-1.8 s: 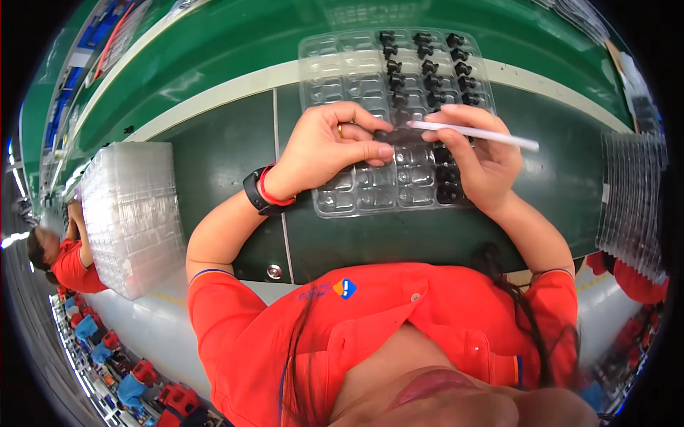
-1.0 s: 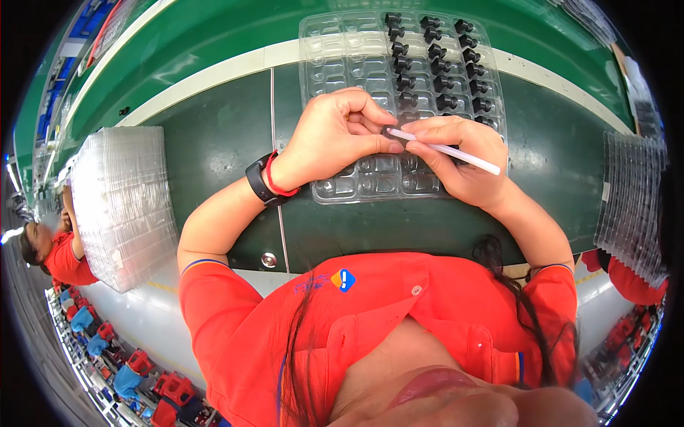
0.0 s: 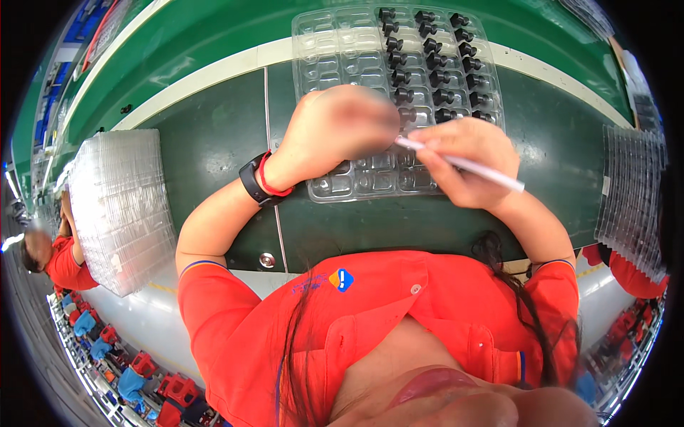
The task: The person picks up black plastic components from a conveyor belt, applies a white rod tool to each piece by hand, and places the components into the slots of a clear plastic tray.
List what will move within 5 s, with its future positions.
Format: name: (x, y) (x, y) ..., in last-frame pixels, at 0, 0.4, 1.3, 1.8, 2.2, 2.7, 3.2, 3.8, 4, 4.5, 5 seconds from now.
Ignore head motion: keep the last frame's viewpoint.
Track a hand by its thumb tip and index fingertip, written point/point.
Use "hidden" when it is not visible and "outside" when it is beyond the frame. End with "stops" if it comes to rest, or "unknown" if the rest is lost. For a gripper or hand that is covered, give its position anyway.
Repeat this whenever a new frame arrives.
white rod tool with pink tip: (461, 163) (428, 218) (424, 219) (421, 219) (454, 199) (460, 191) (446, 189) (476, 142) (479, 116) (440, 145) (442, 142)
black plastic component: (126, 109) (126, 109) (126, 109) (126, 109) (126, 109) (126, 109) (188, 88) (317, 75) (391, 145) stops
left hand: (389, 137)/(389, 118) (398, 138)/(400, 118) (406, 150)/(413, 92) (409, 164)/(404, 71) (406, 156)/(406, 70) (315, 37)/outside (176, 68)/(165, 72) (338, 65)/(327, 54) (392, 133)/(380, 115) (397, 142)/(376, 126) (401, 143)/(378, 128)
right hand: (423, 151)/(425, 142) (403, 197)/(415, 192) (401, 200)/(412, 192) (398, 200)/(410, 194) (420, 180)/(428, 177) (426, 177)/(431, 179) (417, 172)/(422, 176) (451, 136)/(447, 124) (451, 113)/(446, 100) (413, 144)/(409, 133) (415, 141)/(409, 129)

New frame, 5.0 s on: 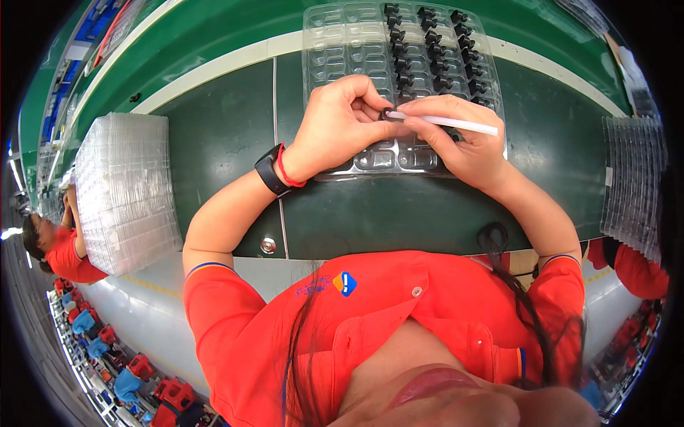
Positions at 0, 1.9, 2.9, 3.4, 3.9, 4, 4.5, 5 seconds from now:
white rod tool with pink tip: (442, 122) (467, 92) (473, 122) (463, 122) (460, 115) (468, 108) (457, 103) (446, 112)
black plastic component: (388, 114) (416, 118) (409, 138) stops
black plastic component: (136, 97) (136, 97) (136, 97) (159, 69) (182, 46) (201, 47) (394, 105) (390, 109)
left hand: (404, 127)/(381, 113) (404, 151)/(416, 136) (274, 40)/(256, 26) (193, 59)/(171, 52) (192, 50)/(187, 45) (224, 34)/(221, 27) (394, 124)/(391, 103) (395, 126)/(393, 106)
right hand: (417, 122)/(410, 110) (438, 95)/(433, 91) (445, 119)/(440, 116) (436, 121)/(432, 117) (435, 116)/(429, 112) (444, 108)/(435, 102) (430, 108)/(422, 100) (418, 113)/(409, 105)

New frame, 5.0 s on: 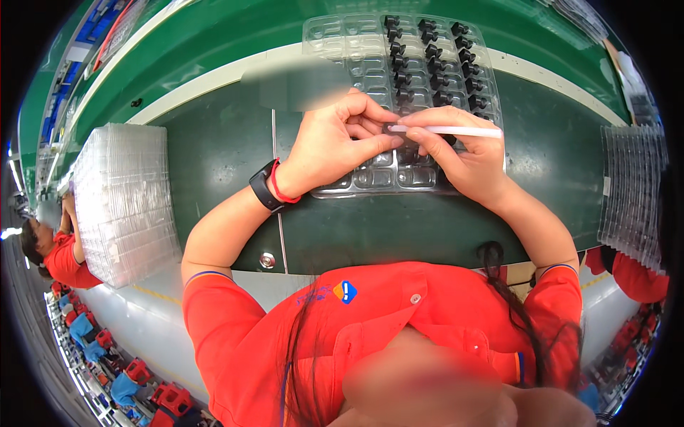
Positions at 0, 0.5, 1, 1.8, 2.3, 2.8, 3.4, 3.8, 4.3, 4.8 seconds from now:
white rod tool with pink tip: (446, 130) (447, 133) (444, 137) (474, 121) (468, 128) (450, 132) (473, 130) (445, 132) (441, 141) (441, 146)
black plastic component: (390, 129) (390, 131) (392, 133) (404, 174) stops
black plastic component: (136, 102) (136, 102) (136, 102) (136, 102) (161, 87) (179, 76) (382, 98) (389, 132) (388, 135) (381, 111)
left hand: (394, 143)/(392, 123) (394, 142)/(391, 123) (394, 142)/(391, 125) (403, 181)/(409, 164) (183, 75)/(159, 69) (184, 74)/(176, 74) (368, 110)/(366, 89) (387, 142)/(381, 126) stops
right hand: (417, 131)/(409, 122) (419, 133)/(413, 123) (415, 135)/(409, 125) (448, 119)/(441, 112) (440, 126)/(432, 122) (422, 134)/(419, 132) (444, 124)/(434, 115) (416, 134)/(409, 121) (411, 143)/(405, 130) (410, 141)/(404, 131)

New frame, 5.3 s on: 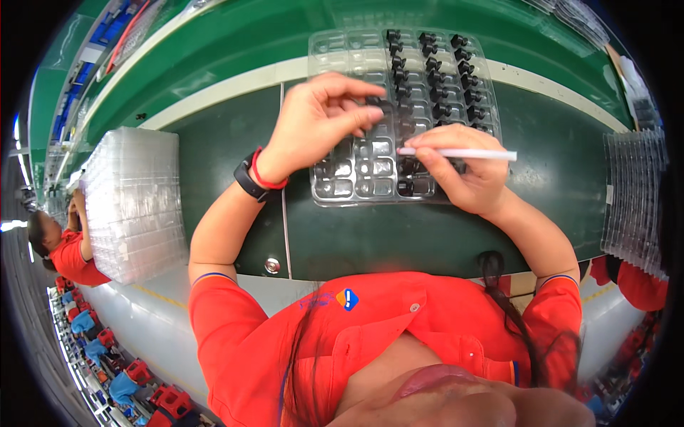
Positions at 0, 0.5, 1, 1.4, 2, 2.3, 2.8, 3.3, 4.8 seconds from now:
white rod tool with pink tip: (458, 153) (439, 183) (483, 104) (477, 100) (428, 135) (427, 127) (424, 122) (419, 121) (425, 124)
black plastic component: (376, 104) (358, 40) stops
left hand: (374, 112)/(377, 90) (357, 41)/(361, 34) (396, 184)/(392, 176) (405, 178)/(399, 171) (265, 44)/(256, 39) (286, 58)/(280, 41) (284, 52)/(268, 31) unknown
right hand: (426, 147)/(423, 142) (408, 173)/(410, 169) (464, 103)/(449, 98) (456, 100)/(443, 98) (408, 150)/(405, 149) (405, 144)/(403, 141) stops

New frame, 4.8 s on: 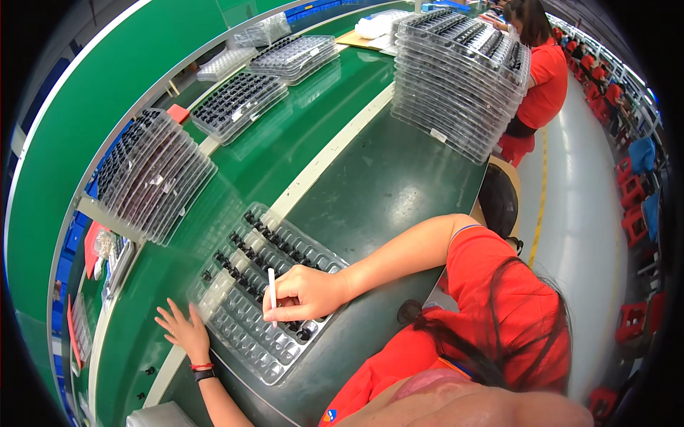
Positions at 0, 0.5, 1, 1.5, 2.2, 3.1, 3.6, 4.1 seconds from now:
white rod tool with pink tip: (273, 296) (276, 295) (287, 289) (293, 281) (286, 273) (291, 293) stops
black plastic component: (151, 370) (151, 370) (150, 370) (150, 370) (173, 333) (256, 336) stops
right hand: (272, 317)/(272, 315) (274, 317)/(275, 315) (280, 309)/(278, 309) (285, 297)/(285, 301) (278, 291)/(275, 291) (283, 310)/(272, 311) stops

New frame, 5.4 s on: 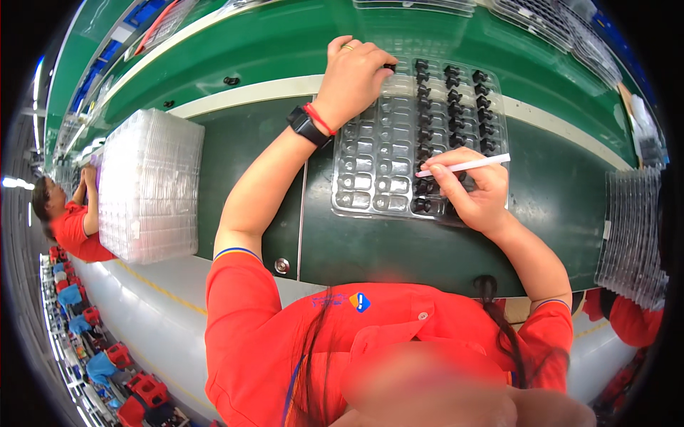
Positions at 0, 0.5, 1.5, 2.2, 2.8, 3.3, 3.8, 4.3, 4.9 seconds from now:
white rod tool with pink tip: (464, 165) (467, 166) (467, 171) (453, 178) (452, 177) (464, 171) (455, 175) stops
black plastic component: (231, 81) (231, 81) (411, 163) (407, 166) (408, 165) (375, 90) (380, 89) stops
black plastic component: (169, 104) (169, 104) (169, 104) (169, 104) (169, 104) (169, 104) (169, 104) (214, 89) (370, 88)
left hand: (388, 71)/(392, 65) (322, 55)/(322, 42) (415, 176)/(409, 158) (418, 176)/(401, 160) (418, 175)/(403, 161) (381, 99)/(388, 79) (377, 82)/(383, 71) (210, 88)/(204, 77) (371, 92)/(370, 83)

